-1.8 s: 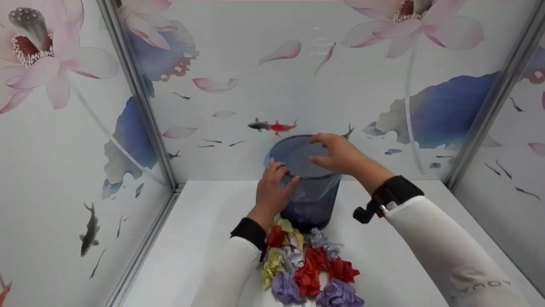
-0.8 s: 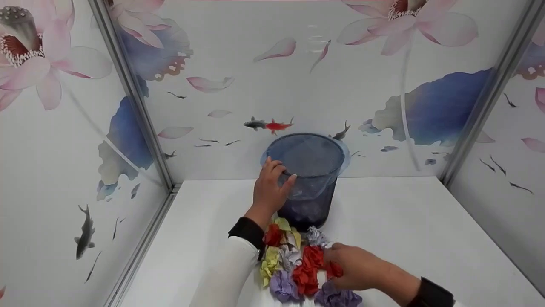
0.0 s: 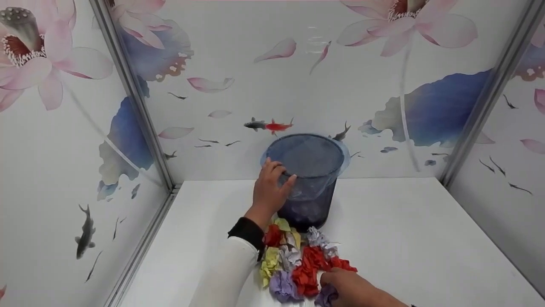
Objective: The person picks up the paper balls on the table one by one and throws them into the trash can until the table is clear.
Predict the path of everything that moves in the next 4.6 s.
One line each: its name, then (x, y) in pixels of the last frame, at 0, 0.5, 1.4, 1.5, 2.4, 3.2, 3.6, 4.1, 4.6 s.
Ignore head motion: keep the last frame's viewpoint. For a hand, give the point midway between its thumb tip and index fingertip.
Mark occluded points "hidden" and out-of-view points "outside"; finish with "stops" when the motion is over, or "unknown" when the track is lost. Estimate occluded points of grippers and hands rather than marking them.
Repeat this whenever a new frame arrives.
purple paper ball: (326, 296) (326, 295) (326, 295) (328, 294) (345, 218) (320, 136) (309, 138) (297, 157) hidden
right hand: (329, 297) (327, 297) (324, 297) (325, 297) (345, 220) (325, 139) (313, 138) (305, 140) (313, 164)

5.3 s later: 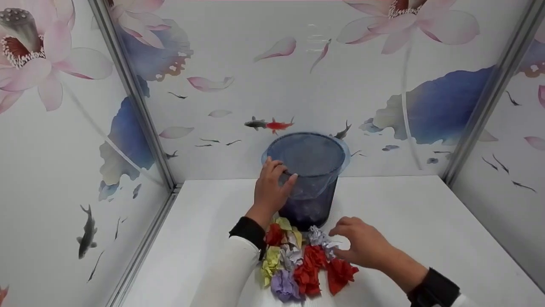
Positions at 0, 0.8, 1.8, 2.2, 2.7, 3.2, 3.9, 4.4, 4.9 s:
red paper ball: (341, 275) (335, 275) (337, 273) (336, 273) (341, 265) (348, 205) (333, 141) (316, 136) (303, 158)
right hand: (334, 244) (332, 276) (336, 276) (336, 276) (336, 268) (346, 210) (333, 144) (318, 138) (313, 144)

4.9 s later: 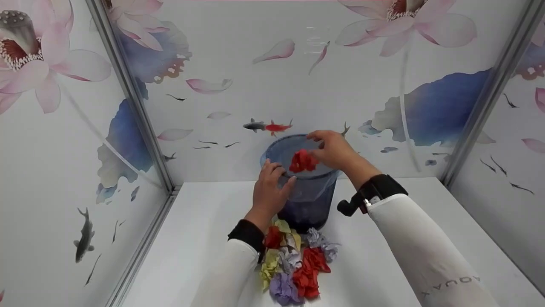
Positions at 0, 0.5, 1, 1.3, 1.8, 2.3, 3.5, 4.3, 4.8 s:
white paper ball: (330, 251) (330, 251) (330, 251) (329, 245) (329, 255) (328, 256) (331, 257) (346, 217) (343, 169)
right hand: (312, 147) (319, 175) (326, 229) (331, 246) (332, 256) (335, 259) (335, 258) (348, 217) (346, 170)

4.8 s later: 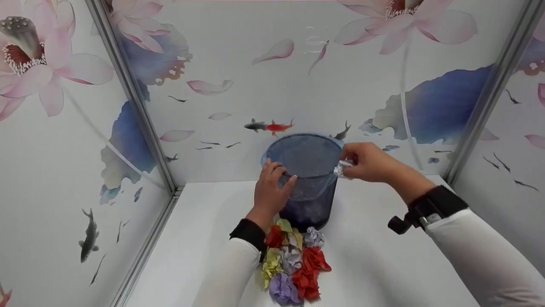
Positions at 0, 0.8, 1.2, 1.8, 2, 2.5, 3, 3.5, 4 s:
white paper ball: (343, 168) (322, 141) (323, 143) hidden hidden hidden hidden hidden hidden
right hand: (346, 168) (325, 141) (327, 143) (311, 183) (306, 212) (313, 254) (313, 260) (316, 264) (319, 262)

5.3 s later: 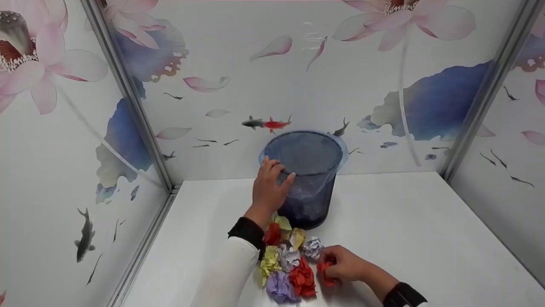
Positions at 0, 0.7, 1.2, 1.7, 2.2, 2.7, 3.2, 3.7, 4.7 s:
red paper ball: (326, 271) (341, 240) (344, 174) (331, 133) (324, 138) hidden hidden hidden hidden
white paper ball: (313, 248) (313, 248) (313, 248) (313, 248) (313, 248) (313, 248) (313, 248) (313, 248) (317, 259)
right hand: (327, 270) (340, 238) (345, 174) (334, 134) (328, 138) (323, 149) (311, 201) (315, 238) (320, 257)

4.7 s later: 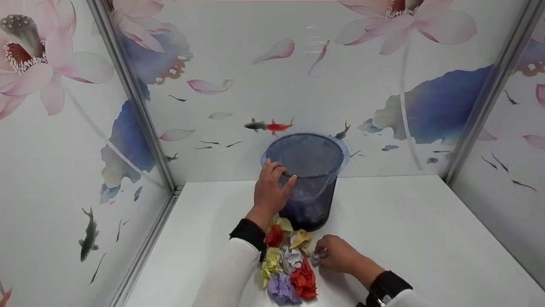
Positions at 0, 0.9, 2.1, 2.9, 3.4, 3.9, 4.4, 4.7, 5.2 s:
white paper ball: (318, 256) (320, 255) (326, 196) (320, 146) (319, 149) hidden hidden hidden hidden
right hand: (321, 259) (322, 258) (331, 196) (323, 149) (322, 150) (316, 154) (302, 199) (300, 235) (300, 276)

